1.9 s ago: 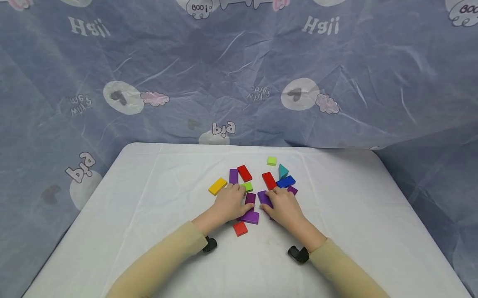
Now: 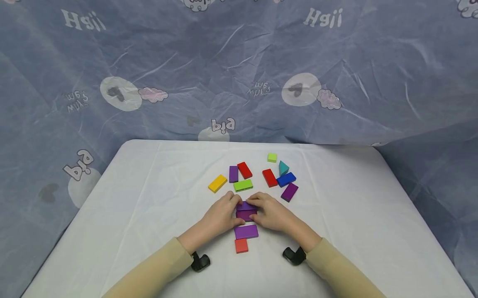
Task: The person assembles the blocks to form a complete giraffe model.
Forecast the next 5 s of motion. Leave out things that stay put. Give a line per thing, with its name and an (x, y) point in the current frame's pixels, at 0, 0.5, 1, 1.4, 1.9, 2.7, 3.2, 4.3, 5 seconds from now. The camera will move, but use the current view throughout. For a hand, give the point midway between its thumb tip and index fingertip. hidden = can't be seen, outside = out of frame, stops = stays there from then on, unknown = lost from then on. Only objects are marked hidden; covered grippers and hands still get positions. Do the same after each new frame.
dark magenta rectangular block: (289, 192) (289, 192) (289, 192) (289, 192) (288, 194) (269, 210) (268, 217) stops
blue rectangular block: (286, 179) (286, 179) (286, 179) (286, 179) (286, 179) (286, 179) (286, 179) (287, 182) (270, 202)
right hand: (254, 209) (254, 213) (256, 211) (284, 197) (296, 192) (278, 212) (276, 219) (294, 182) (278, 203)

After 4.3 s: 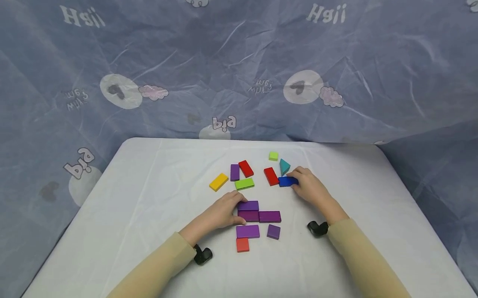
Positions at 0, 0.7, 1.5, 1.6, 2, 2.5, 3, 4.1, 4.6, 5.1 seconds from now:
blue rectangular block: (288, 181) (272, 201) (269, 205) stops
teal rectangular block: hidden hidden hidden hidden hidden (223, 217) (224, 223) (244, 235) (245, 236) (247, 232)
orange-red square block: (243, 245) (243, 245) (243, 245) (243, 245) (243, 245) (243, 245) (243, 245) (243, 245) (243, 245) (261, 250)
left hand: (252, 213) (253, 212) (252, 212) (252, 212) (253, 211) (234, 205) (228, 222) (247, 237) (250, 237) (264, 251)
right hand: (296, 181) (279, 202) (274, 211) stops

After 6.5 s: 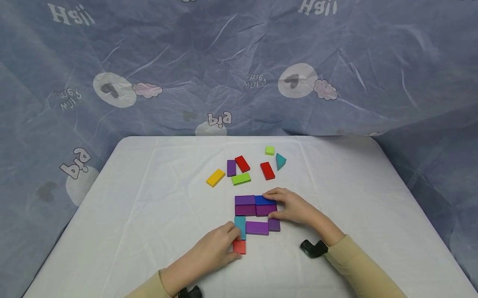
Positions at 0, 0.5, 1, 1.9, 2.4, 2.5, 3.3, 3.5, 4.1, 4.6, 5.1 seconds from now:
bright purple rectangular block: (257, 228) (257, 228) (257, 228) (259, 226) (282, 228) (282, 229) (276, 227) stops
purple square block: (274, 224) (274, 224) (274, 224) hidden hidden hidden hidden hidden (303, 242) (283, 251) (279, 246)
left hand: (245, 248) (249, 201) (250, 204) stops
right hand: (271, 207) (271, 207) (271, 207) (259, 230) (281, 232) (282, 232) (280, 231) (279, 231) (304, 245) (288, 256) (285, 251)

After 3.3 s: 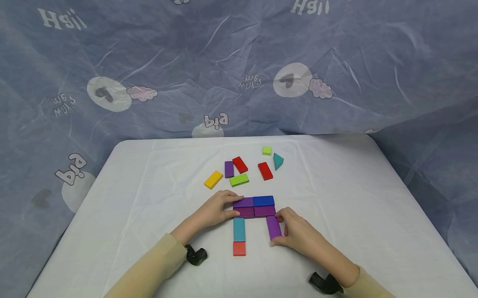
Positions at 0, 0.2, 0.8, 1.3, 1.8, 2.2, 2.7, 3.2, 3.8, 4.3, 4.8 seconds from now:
purple square block: hidden hidden (302, 241) (282, 251) (277, 246) stops
red rectangular block: (265, 171) (265, 171) (265, 171) (265, 171) (265, 171) (265, 171) (265, 171) (265, 171) (265, 171) (265, 171) (270, 180)
right hand: (278, 231) (278, 231) (302, 245) (287, 256) (284, 251) (282, 244) (276, 201) (273, 201) (273, 194) (269, 171) (272, 180)

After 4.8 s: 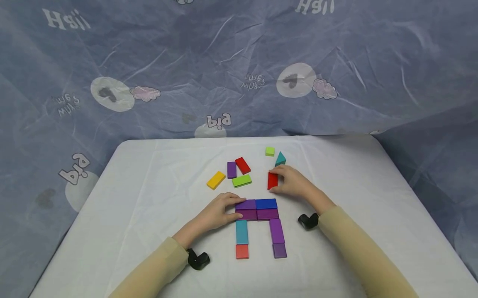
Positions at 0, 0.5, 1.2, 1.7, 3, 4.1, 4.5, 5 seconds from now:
red rectangular block: (273, 181) (284, 196) (282, 203) stops
lime green rectangular block: (242, 180) (242, 180) (242, 180) (242, 180) (243, 181) (279, 177) (281, 180) (281, 184)
right hand: (275, 181) (287, 197) (286, 205) (286, 205) (256, 183) (283, 176) (286, 178) (287, 182)

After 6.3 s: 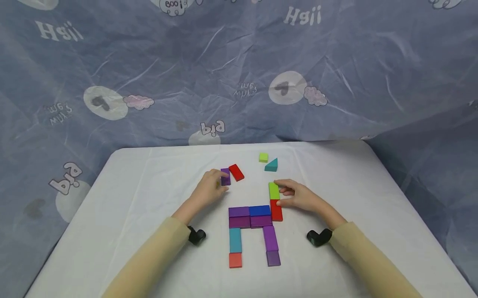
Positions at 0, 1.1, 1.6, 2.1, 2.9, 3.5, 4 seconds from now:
purple rectangular block: (226, 176) (224, 168) (258, 173) (267, 175) (272, 175) stops
left hand: (233, 184) (232, 170) (264, 175) (273, 176) (277, 174) (257, 164) (242, 171)

